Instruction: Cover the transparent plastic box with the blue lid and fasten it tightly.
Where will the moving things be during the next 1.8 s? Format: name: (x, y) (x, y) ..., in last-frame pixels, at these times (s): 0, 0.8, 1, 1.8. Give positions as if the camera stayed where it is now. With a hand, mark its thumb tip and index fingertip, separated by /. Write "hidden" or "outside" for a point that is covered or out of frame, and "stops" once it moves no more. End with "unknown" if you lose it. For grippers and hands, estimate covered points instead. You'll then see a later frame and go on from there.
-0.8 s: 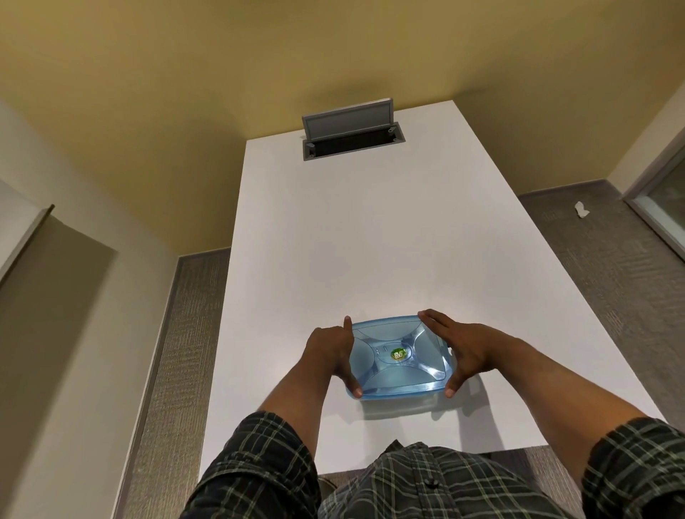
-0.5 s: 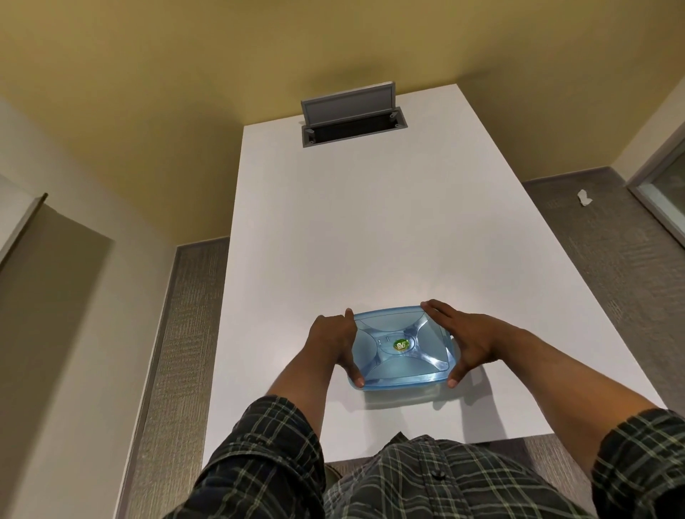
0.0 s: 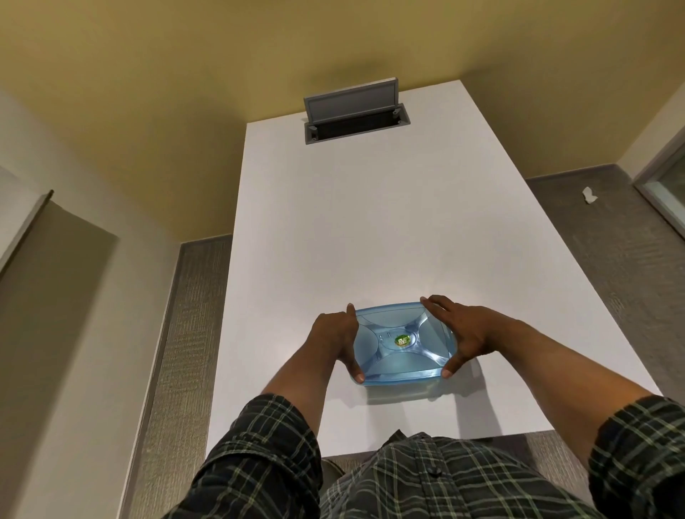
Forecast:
right hand: (442, 378)/(422, 295) (426, 335)/(424, 300) (430, 302)/(440, 313) (434, 298)/(443, 301)

